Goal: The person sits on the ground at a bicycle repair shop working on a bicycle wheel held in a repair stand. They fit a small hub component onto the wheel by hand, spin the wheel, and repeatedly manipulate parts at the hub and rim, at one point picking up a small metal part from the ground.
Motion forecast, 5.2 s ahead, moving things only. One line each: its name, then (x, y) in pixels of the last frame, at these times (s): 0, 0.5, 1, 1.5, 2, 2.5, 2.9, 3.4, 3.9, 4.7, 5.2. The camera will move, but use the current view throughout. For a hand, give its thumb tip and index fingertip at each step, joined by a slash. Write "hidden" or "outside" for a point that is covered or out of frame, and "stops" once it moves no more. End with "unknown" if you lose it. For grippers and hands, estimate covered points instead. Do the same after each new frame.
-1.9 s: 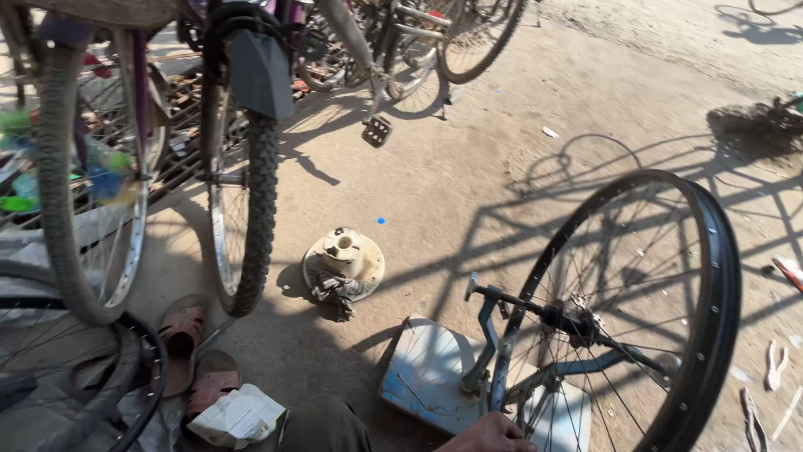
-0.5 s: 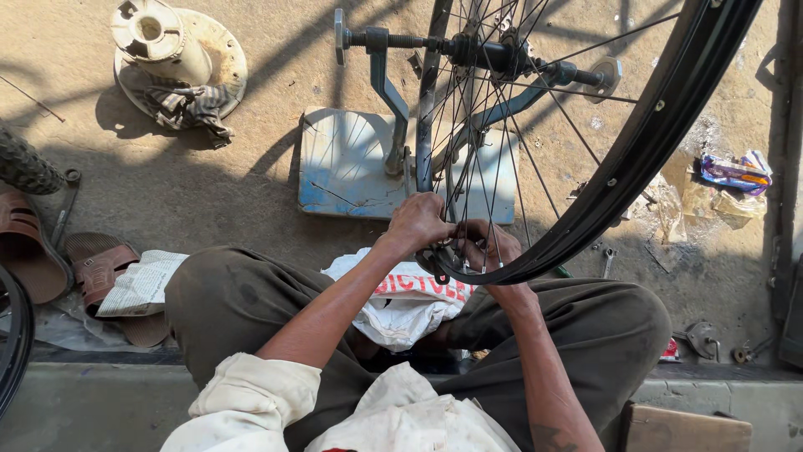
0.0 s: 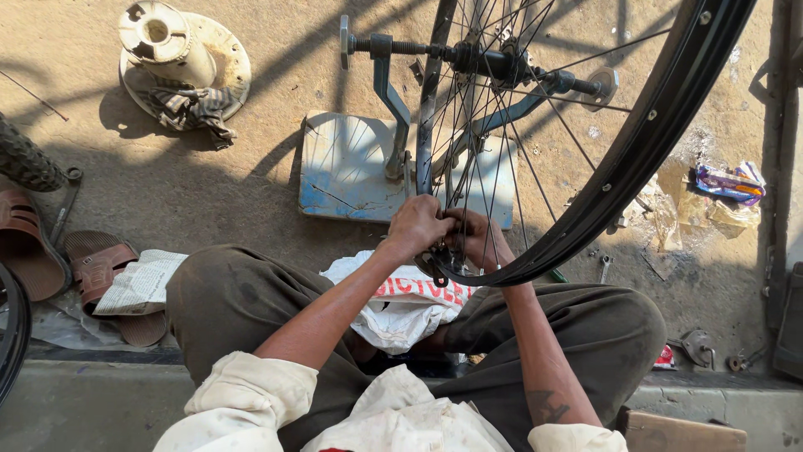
black spoked bicycle wheel: (533, 75) (528, 100) (508, 115) (530, 112) (525, 104) (522, 103) (520, 99) (499, 101) (521, 95) stops
left hand: (453, 224)/(434, 221) (413, 194)/(400, 200) (424, 229)/(420, 250) (420, 227)/(421, 252) (421, 225)/(423, 252) (420, 223)/(423, 249) (422, 222)/(422, 247) (418, 223)/(424, 245) stops
right hand: (446, 241)/(441, 220) (519, 208)/(513, 196) (641, 271)/(629, 251) (448, 358)/(448, 346) (449, 353)/(450, 343) (452, 351)/(452, 341) (462, 343)/(464, 331) (625, 310)/(615, 286) (455, 341)/(454, 327) (457, 335)/(458, 323) (458, 334)/(458, 322)

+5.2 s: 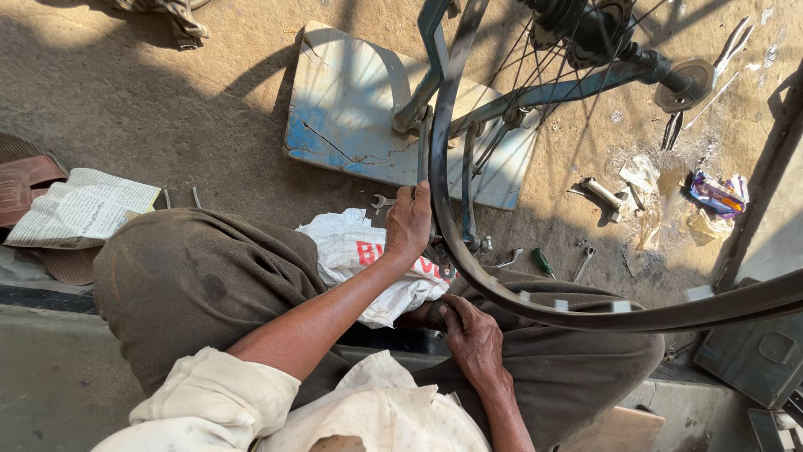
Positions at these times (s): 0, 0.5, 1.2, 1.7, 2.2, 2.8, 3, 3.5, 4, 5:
left hand: (424, 182)/(420, 201) (424, 183)/(420, 202) (424, 182)/(420, 201) (425, 182)/(420, 200) (426, 181)/(421, 201) (426, 180)/(421, 199) (426, 181)/(421, 200) (427, 180)/(421, 200) (423, 169)/(413, 188) (495, 192)/(474, 166)
right hand: (443, 309)/(444, 296) (443, 310)/(445, 298) (443, 310)/(447, 297) (449, 308)/(452, 294) (452, 306)/(456, 292) (493, 293)/(506, 269) (492, 297)/(515, 263) (482, 293)/(503, 260) (470, 270)/(478, 250) (500, 215)/(503, 200)

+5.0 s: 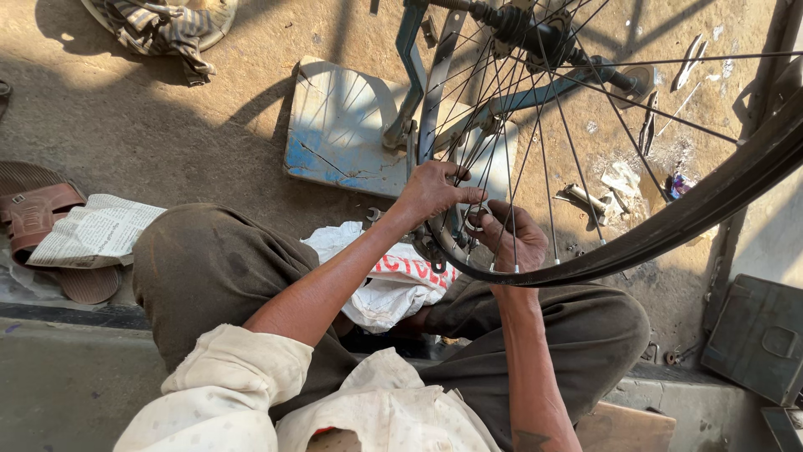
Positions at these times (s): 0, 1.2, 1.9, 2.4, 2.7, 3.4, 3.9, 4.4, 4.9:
small metal spoke key: (478, 217) (457, 241) (461, 239) (458, 234) (458, 233) (448, 239) (456, 239) (463, 239) (503, 251)
left hand: (482, 199)/(462, 178) (472, 230)/(476, 222) (471, 223)/(448, 218) (452, 230)/(465, 222) (453, 229)/(464, 220) (462, 231)/(461, 225) (474, 229)/(450, 219) (482, 189)/(448, 170) (491, 206)/(469, 184)
right hand: (488, 218)/(489, 205) (477, 235)/(478, 221) (477, 235)/(466, 225) (474, 236)/(459, 224) (475, 235)/(458, 219) (471, 241)/(457, 220) (459, 235)/(460, 213) (472, 244)/(474, 227) (507, 255)/(510, 246)

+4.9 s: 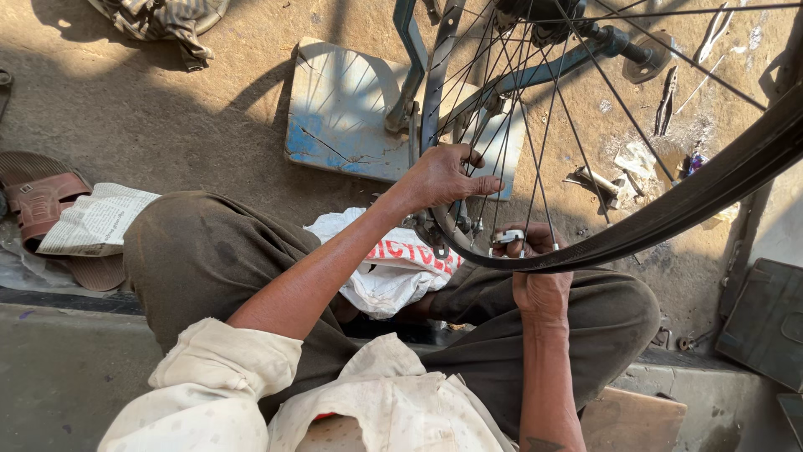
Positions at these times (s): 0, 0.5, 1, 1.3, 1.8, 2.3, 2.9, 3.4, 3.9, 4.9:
small metal spoke key: (508, 236) (502, 232) (476, 219) (462, 214) (458, 217) (458, 217) (459, 218) (517, 237) (514, 250) (501, 249)
left hand: (497, 190)/(474, 167) (476, 185)/(460, 151) (502, 204)/(474, 177) (499, 185)/(472, 187) (468, 208)/(467, 202) (482, 207)/(463, 195) (482, 146)/(460, 128) (469, 168)/(453, 139) (460, 166)/(449, 117) (475, 156)/(445, 131)
right hand: (512, 240)/(516, 230) (507, 240)/(514, 228) (478, 213)/(482, 201) (473, 213)/(474, 201) (466, 214)/(471, 205) (469, 213)/(470, 198) (465, 222)/(463, 208) (520, 242)/(524, 233) (518, 255)/(525, 244) (507, 253)/(509, 242)

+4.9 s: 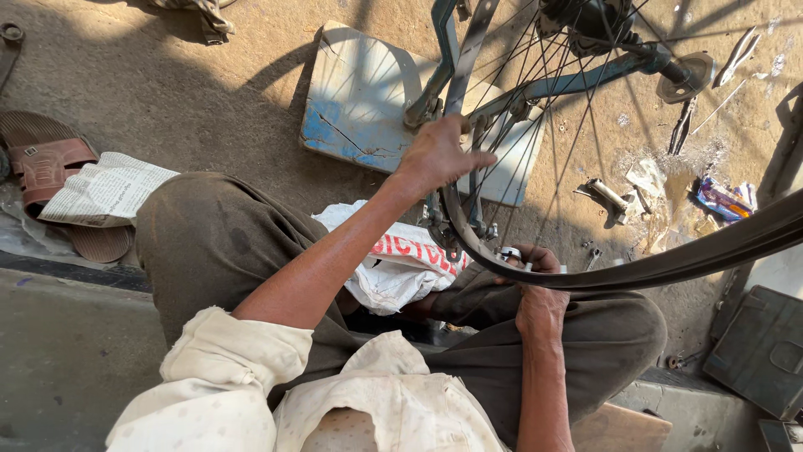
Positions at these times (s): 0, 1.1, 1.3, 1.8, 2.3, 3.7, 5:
small metal spoke key: (509, 254) (514, 255) (513, 255) (513, 255) (556, 262) hidden hidden
left hand: (494, 159)/(465, 130) (475, 94)/(461, 92) (478, 96)/(464, 90) (484, 103)/(467, 92) (429, 150)/(414, 153) (428, 177)/(429, 182) (429, 179)/(430, 180)
right hand: (515, 259)/(518, 248) (513, 264)/(519, 251) (512, 264)/(519, 252) (513, 263)/(518, 252) (577, 269)/(569, 248) (442, 307)/(440, 298) (443, 306)/(443, 297)

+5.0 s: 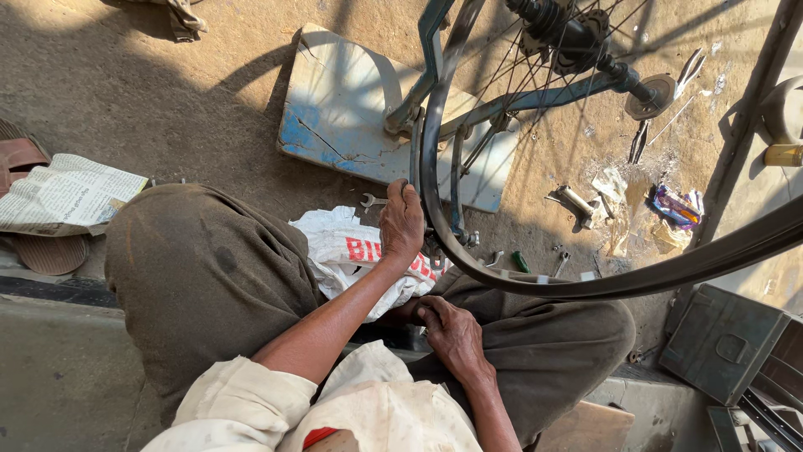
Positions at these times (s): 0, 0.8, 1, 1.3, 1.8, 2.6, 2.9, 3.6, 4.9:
left hand: (408, 185)/(408, 185) (408, 185)/(408, 185) (408, 187)/(407, 185) (410, 186)/(409, 185) (410, 187)/(409, 186) (411, 185)/(410, 185) (411, 186)/(410, 185) (410, 185)/(410, 186) (482, 171)/(459, 127)
right hand: (423, 312)/(422, 302) (423, 312)/(424, 300) (423, 312)/(424, 300) (424, 312)/(423, 301) (423, 312)/(424, 302) (461, 290)/(472, 274) (476, 279)/(486, 259) (510, 293)/(527, 270) (497, 283)/(498, 262)

